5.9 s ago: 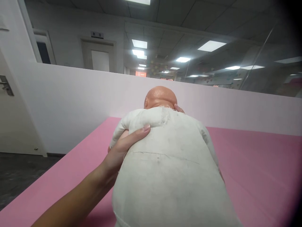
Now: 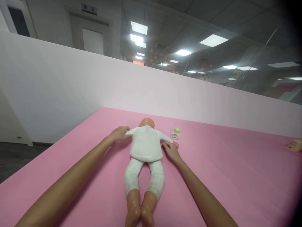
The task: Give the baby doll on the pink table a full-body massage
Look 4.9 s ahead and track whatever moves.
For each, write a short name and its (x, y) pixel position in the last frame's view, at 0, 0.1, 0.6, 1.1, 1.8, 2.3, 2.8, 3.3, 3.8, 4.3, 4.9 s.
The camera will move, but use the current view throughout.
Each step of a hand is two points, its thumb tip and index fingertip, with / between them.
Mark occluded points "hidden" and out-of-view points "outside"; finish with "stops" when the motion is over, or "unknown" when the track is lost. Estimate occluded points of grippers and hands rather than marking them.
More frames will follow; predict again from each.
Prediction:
left hand: (134, 135)/(131, 134) (133, 135)/(131, 134) (150, 140)/(151, 131) (155, 148)/(154, 136) (154, 147)/(155, 143) (149, 145)/(149, 145) (150, 147)/(155, 141) (149, 146)/(154, 142) (148, 144)/(154, 142) (147, 143)/(153, 141) (148, 141)/(152, 138)
right hand: (164, 143)/(161, 147) (165, 142)/(161, 147) (163, 145)/(169, 153) (164, 143)/(168, 150) (158, 144)/(158, 140) (156, 147)/(155, 144) (156, 150)/(155, 140) (158, 149)/(155, 140) (158, 148)/(155, 141) (157, 147)/(155, 141) (156, 143)/(155, 137)

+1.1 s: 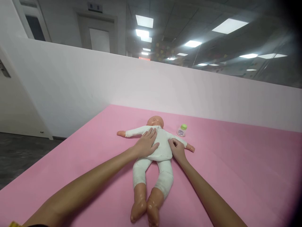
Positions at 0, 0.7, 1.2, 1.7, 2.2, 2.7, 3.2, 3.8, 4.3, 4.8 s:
left hand: (159, 144)/(158, 132) (158, 142)/(159, 139) (153, 141)/(153, 141) (154, 143)/(160, 137) (154, 142)/(159, 138) (152, 140)/(158, 138) (152, 139)/(157, 137) (152, 136)/(156, 134) (152, 136)/(156, 134) (151, 138)/(157, 136)
right hand: (169, 139)/(173, 146) (163, 140)/(162, 135) (160, 143)/(159, 140) (161, 146)/(159, 136) (162, 144)/(160, 136) (162, 144)/(160, 137) (162, 143)/(159, 136) (160, 139)/(160, 132) (160, 139)/(163, 129) (161, 141)/(161, 134)

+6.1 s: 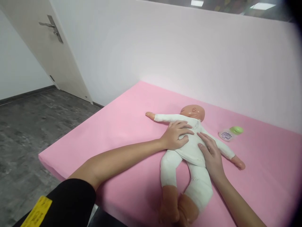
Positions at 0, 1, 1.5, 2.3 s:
left hand: (188, 136)/(195, 136) (187, 134)/(197, 135) (186, 132)/(194, 131) (185, 209)/outside
right hand: (200, 143)/(198, 134) (202, 143)/(200, 133) (202, 143)/(200, 133) (257, 213)/(247, 194)

